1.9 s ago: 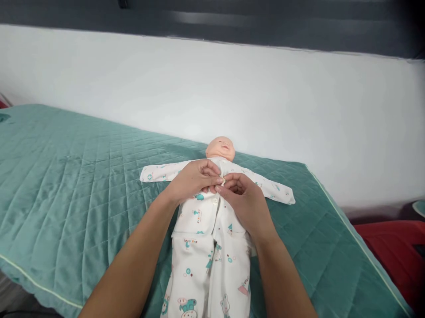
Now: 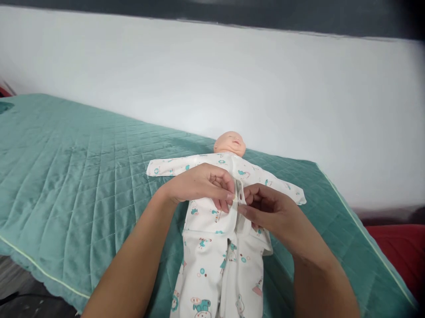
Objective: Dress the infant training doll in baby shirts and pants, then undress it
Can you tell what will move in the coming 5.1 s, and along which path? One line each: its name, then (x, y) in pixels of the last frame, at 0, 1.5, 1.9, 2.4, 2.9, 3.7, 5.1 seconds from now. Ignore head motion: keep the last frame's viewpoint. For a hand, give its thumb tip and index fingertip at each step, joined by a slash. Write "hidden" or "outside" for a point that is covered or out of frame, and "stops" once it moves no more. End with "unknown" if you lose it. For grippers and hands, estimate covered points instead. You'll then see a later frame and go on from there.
white buttoned baby shirt with teal print: (236, 185) (235, 180) (234, 179) (236, 179) (235, 178) (237, 183) (228, 199)
left hand: (239, 198)/(234, 197) (233, 202)/(227, 192) (238, 201)/(228, 190) (232, 203)/(230, 190) (232, 207)/(227, 192) (221, 206)/(233, 203) (153, 253)/(156, 245)
right hand: (239, 205)/(243, 203) (224, 209)/(230, 199) (224, 208)/(230, 198) (222, 213)/(224, 198) (232, 192)/(228, 191) (248, 185)/(246, 188) (269, 252)/(260, 244)

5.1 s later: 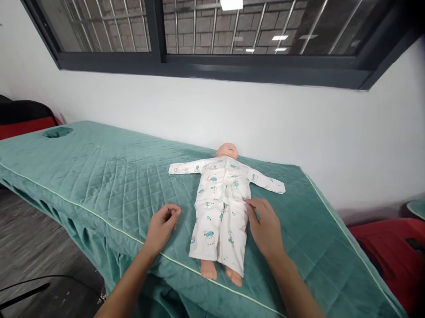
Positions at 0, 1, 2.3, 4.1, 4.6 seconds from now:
left hand: (180, 211)/(181, 211) (196, 204)/(196, 203) (226, 264)/(233, 259) (200, 202)/(206, 198) (203, 193)/(204, 199)
right hand: (249, 207)/(244, 204) (249, 218)/(250, 215) (245, 273)/(239, 263) (264, 261)/(260, 253) (249, 183)/(244, 180)

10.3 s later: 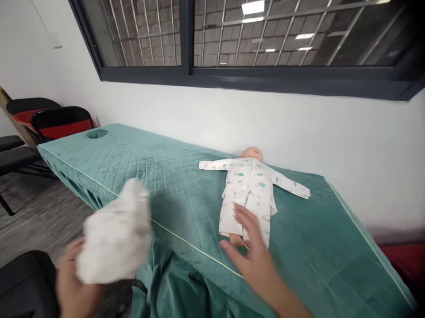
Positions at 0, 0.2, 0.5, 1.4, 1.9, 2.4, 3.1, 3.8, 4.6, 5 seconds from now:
crumpled cream baby garment with green print: hidden (217, 251) (318, 230) (357, 265) stops
right hand: (231, 242)/(239, 209) (236, 273)/(244, 212) (357, 250)/(362, 222) (263, 165)/(264, 160) (261, 165)/(258, 162) (259, 166)/(255, 162) (259, 165)/(259, 159) (261, 167)/(263, 164) (261, 171)/(258, 169) (263, 172)/(263, 170)

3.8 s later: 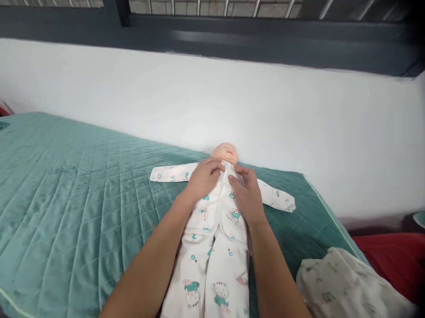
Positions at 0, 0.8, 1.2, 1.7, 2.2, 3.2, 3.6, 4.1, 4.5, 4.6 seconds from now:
white buttoned baby shirt with teal print: (220, 199) (220, 197) (220, 198) (219, 199) (220, 199) (220, 200) (188, 188) (182, 188) (187, 199) (186, 202)
left hand: (218, 170)/(227, 172) (226, 177)/(228, 180) (226, 172)/(218, 185) (221, 201)/(224, 200) (221, 205)/(223, 200) (222, 206)/(221, 201) (188, 164)/(187, 170) (179, 169)/(177, 173) (195, 171)/(197, 163) (195, 170)/(197, 163)
right hand: (232, 175)/(235, 169) (232, 185)/(227, 180) (235, 185)/(234, 182) (225, 201)/(228, 194) (224, 201)/(227, 195) (224, 199)/(225, 198) (267, 189)/(268, 186) (261, 190)/(260, 186) (247, 189)/(240, 178) (248, 188)/(240, 177)

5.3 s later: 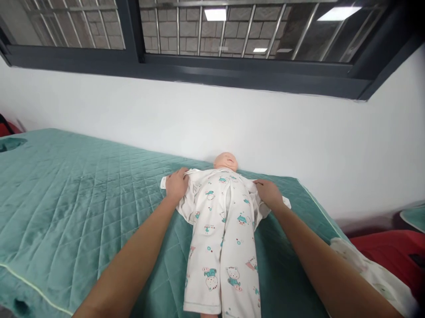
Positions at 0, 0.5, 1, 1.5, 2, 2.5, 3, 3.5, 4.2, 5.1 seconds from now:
white buttoned baby shirt with teal print: (189, 196) (190, 197) (190, 203) (195, 201) (193, 203) (193, 204) (189, 203) (257, 205) (255, 213) (252, 207)
infant training doll: (224, 176) (224, 176) (225, 175) (234, 177) (231, 177) (226, 179) (226, 176) (226, 176) (221, 176) (211, 174)
left hand: (186, 175)/(189, 171) (188, 174)/(188, 172) (189, 174)/(190, 170) (182, 178)/(188, 171) (183, 178)/(187, 169) (185, 179)/(190, 171) (183, 179)/(186, 171) (182, 184)/(185, 173) (253, 191)/(252, 184) (245, 188)/(248, 181)
right hand: (258, 185)/(251, 184) (212, 173)/(206, 170) (195, 182)/(194, 176) (206, 175)/(205, 172) (200, 178)/(200, 173) (228, 162)/(226, 163) (258, 185)/(254, 179) (260, 185)/(259, 186) (263, 185)/(258, 187) (268, 188)/(263, 188)

